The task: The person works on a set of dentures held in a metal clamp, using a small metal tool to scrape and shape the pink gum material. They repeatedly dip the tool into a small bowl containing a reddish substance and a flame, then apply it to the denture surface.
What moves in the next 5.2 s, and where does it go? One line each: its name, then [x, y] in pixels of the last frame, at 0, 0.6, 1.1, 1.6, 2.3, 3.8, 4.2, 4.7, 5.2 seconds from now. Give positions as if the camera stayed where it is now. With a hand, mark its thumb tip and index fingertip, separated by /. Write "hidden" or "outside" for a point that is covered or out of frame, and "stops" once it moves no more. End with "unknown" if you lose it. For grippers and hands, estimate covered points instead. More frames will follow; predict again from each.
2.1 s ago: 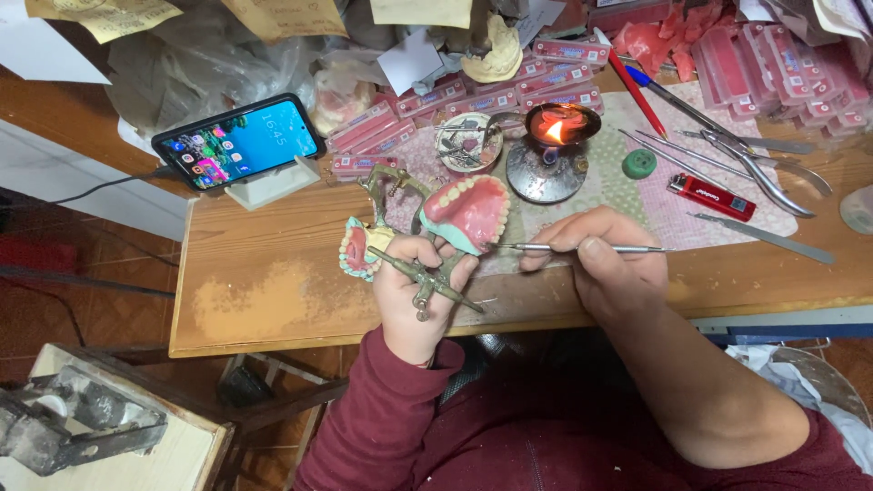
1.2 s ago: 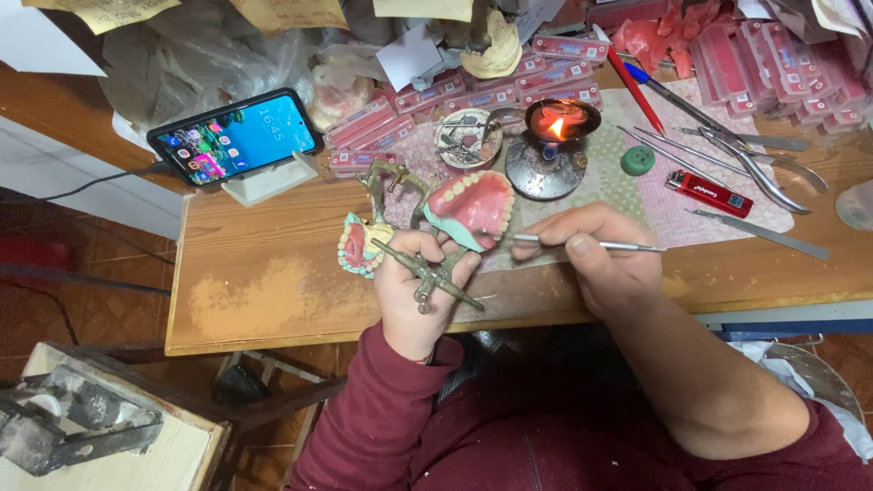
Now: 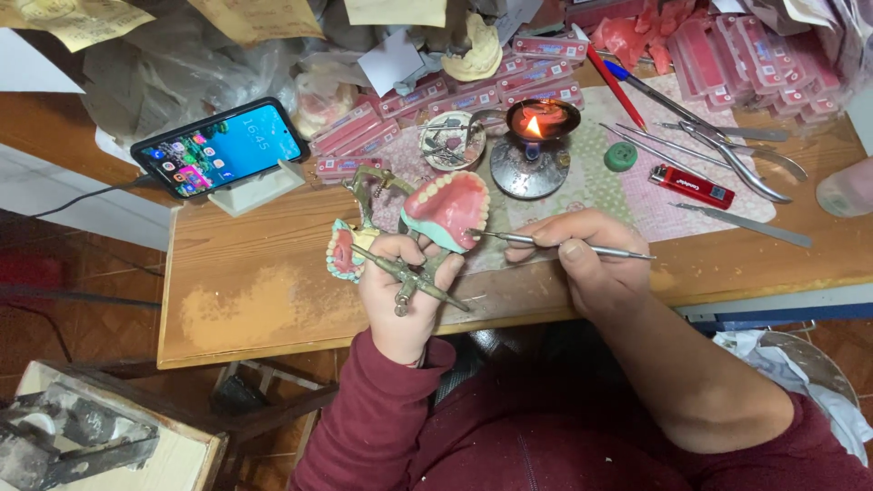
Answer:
thin metal wax spatula: [563, 244] [578, 245] [627, 138] [567, 245] [556, 237] [555, 221] [559, 219] [551, 233] [560, 251]
left hand: [459, 264]/[418, 257] [454, 264]/[413, 256] [458, 266]/[416, 252] [456, 266]/[415, 251] [455, 269]/[416, 253] [461, 277]/[418, 254] stops
right hand: [565, 243]/[546, 241] [586, 245]/[568, 241] [634, 126]/[615, 129] [571, 243]/[552, 239] [580, 229]/[558, 226] [579, 204]/[559, 214] [582, 203]/[563, 208] [580, 217]/[555, 221] [560, 246]/[541, 245]

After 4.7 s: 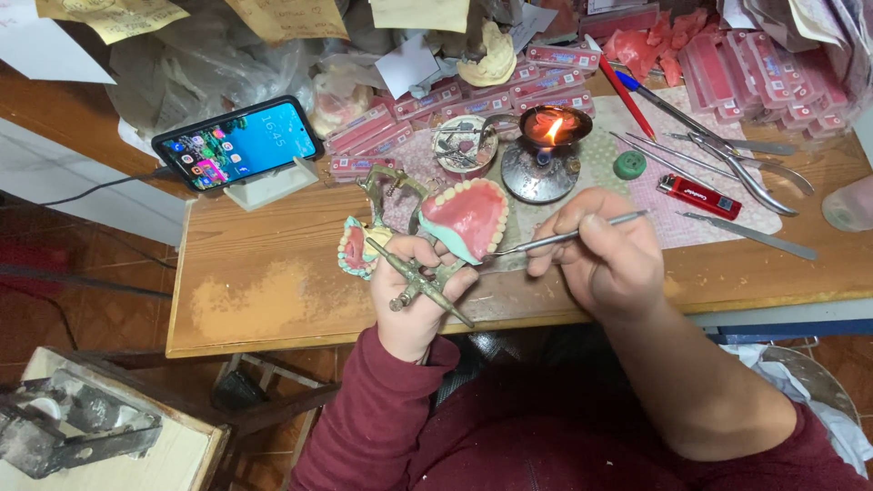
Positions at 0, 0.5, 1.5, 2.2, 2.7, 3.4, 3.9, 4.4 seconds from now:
thin metal wax spatula: [563, 236] [573, 254] [633, 190] [643, 134] [604, 215] [590, 226] [617, 205] [638, 146]
left hand: [471, 281]/[433, 258] [474, 279]/[436, 258] [474, 272]/[438, 249] [465, 270]/[439, 212] [471, 274]/[449, 220] [472, 273]/[448, 221] [467, 273]/[444, 220] [444, 265]/[428, 213]
right hand: [594, 222]/[568, 225] [573, 249]/[554, 248] [647, 181]/[622, 188] [667, 119]/[640, 123] [628, 208]/[605, 213] [601, 219]/[581, 220] [641, 198]/[612, 207] [655, 131]/[630, 138]

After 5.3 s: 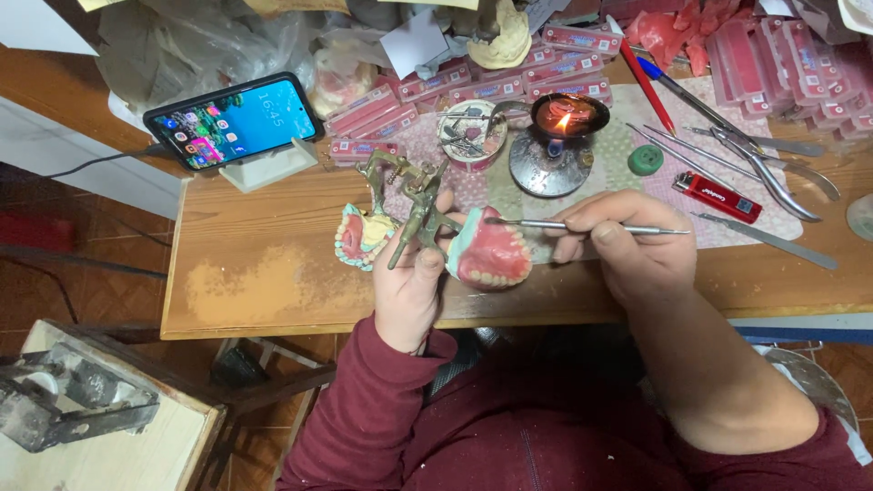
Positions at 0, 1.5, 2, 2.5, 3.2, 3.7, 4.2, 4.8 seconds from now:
thin metal wax spatula: [589, 226] [590, 232] [588, 235] [601, 242] [652, 146] [586, 250] [569, 264] [611, 252]
left hand: [432, 256]/[444, 197] [424, 250]/[446, 200] [424, 251]/[449, 202] [417, 253]/[451, 209] [413, 242]/[444, 222] [413, 237]/[448, 218] [417, 234]/[452, 216] [410, 230]/[445, 212]
right hand: [600, 225]/[579, 223] [609, 230]/[588, 230] [602, 239]/[581, 234] [620, 242]/[596, 244] [674, 132]/[653, 140] [606, 258]/[580, 248] [574, 267]/[558, 263] [623, 251]/[602, 245]

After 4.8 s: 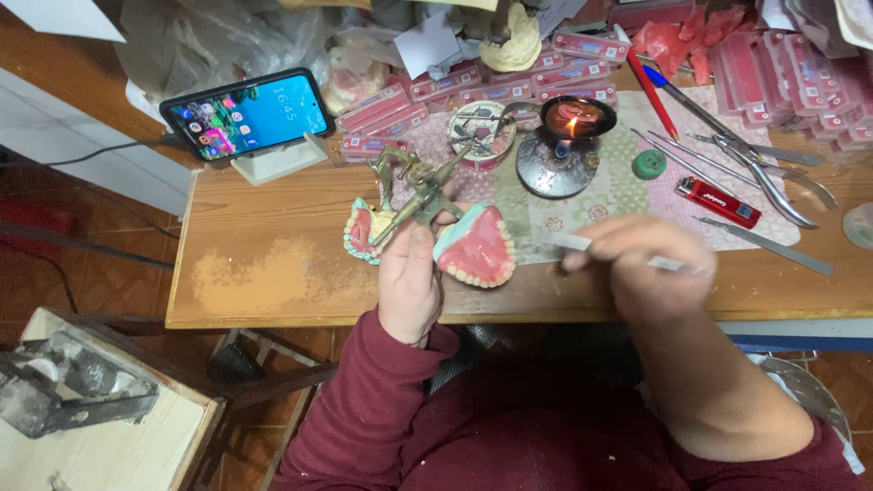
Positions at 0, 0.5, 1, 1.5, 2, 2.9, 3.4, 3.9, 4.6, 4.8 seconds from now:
thin metal wax spatula: [614, 252] [653, 150] [552, 261] [557, 276] [562, 284] [561, 306] [648, 159] [562, 274] [549, 309] [549, 308]
left hand: [418, 227]/[451, 212] [417, 224]/[444, 186] [422, 223]/[447, 188] [421, 221]/[444, 187] [422, 221]/[445, 187] [418, 221]/[441, 187] [413, 222]/[437, 186] [414, 223]/[433, 189] [413, 226]/[437, 197] [413, 224]/[438, 196]
right hand: [625, 252]/[605, 246] [677, 142]/[652, 140] [555, 266]/[538, 254] [555, 281]/[544, 269] [560, 291]/[549, 280] [559, 313]/[551, 296] [660, 150]/[644, 149] [585, 276]/[563, 267] [549, 317]/[534, 300] [542, 320]/[528, 299]

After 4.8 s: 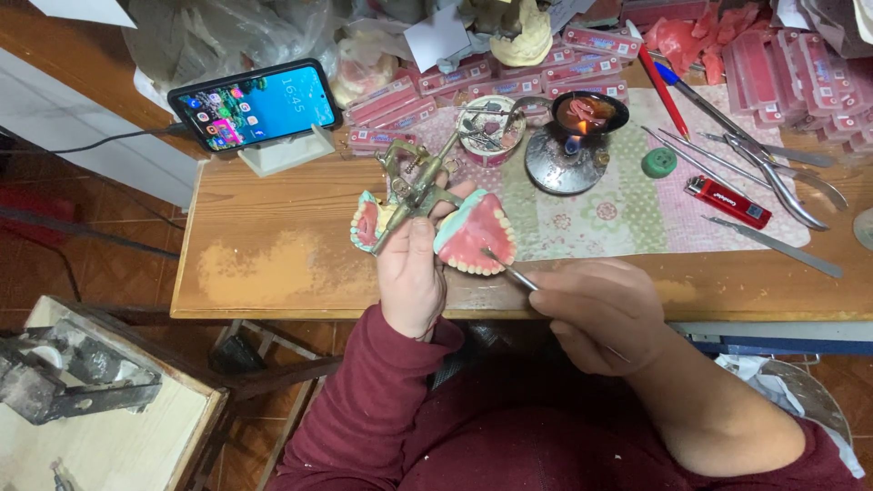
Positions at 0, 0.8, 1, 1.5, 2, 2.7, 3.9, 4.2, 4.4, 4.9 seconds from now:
thin metal wax spatula: [558, 304] [668, 157] [669, 153] [578, 279] [572, 299] [564, 298] [563, 291] [558, 297] [559, 290] [548, 306]
right hand: [550, 317]/[536, 295] [680, 144]/[657, 142] [687, 143]/[660, 142] [596, 283]/[568, 279] [576, 303]/[561, 294] [564, 310]/[552, 291] [569, 301]/[553, 288] [562, 313]/[547, 293] [561, 304]/[548, 286] [543, 320]/[533, 292]

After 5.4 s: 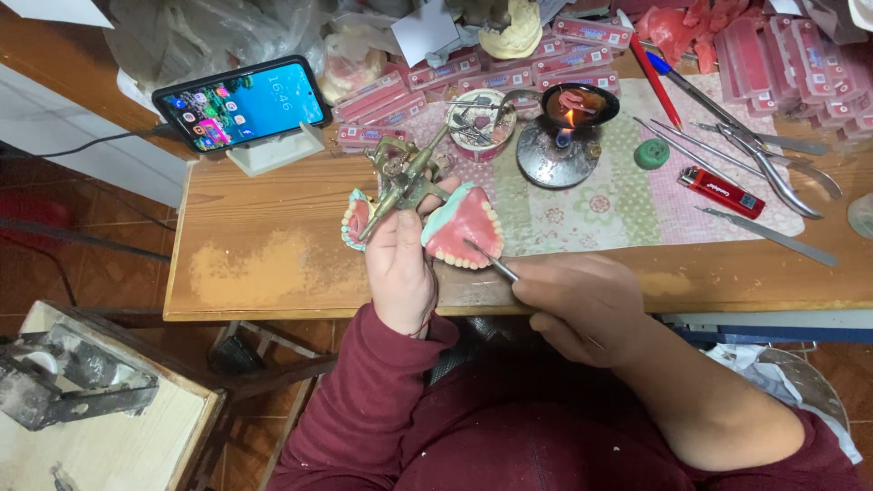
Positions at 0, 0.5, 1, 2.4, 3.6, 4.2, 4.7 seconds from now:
metal articulator clamp with dentures: [416, 198] [416, 198] [417, 196] [426, 201] [408, 222] [392, 217] [418, 226]
thin metal wax spatula: [537, 293] [551, 308] [570, 302] [714, 141] [741, 265] outside outside
left hand: [405, 210]/[432, 187] [403, 211]/[428, 181] [404, 210]/[429, 182] [397, 210]/[434, 195] [393, 214]/[403, 188] [359, 224]/[361, 196] [372, 224]/[419, 197]
right hand: [531, 318]/[522, 287] [548, 326]/[536, 300] [565, 316]/[550, 297] [665, 110]/[650, 133] [679, 217]/[671, 199] [602, 326]/[609, 300] [501, 353]/[498, 282]

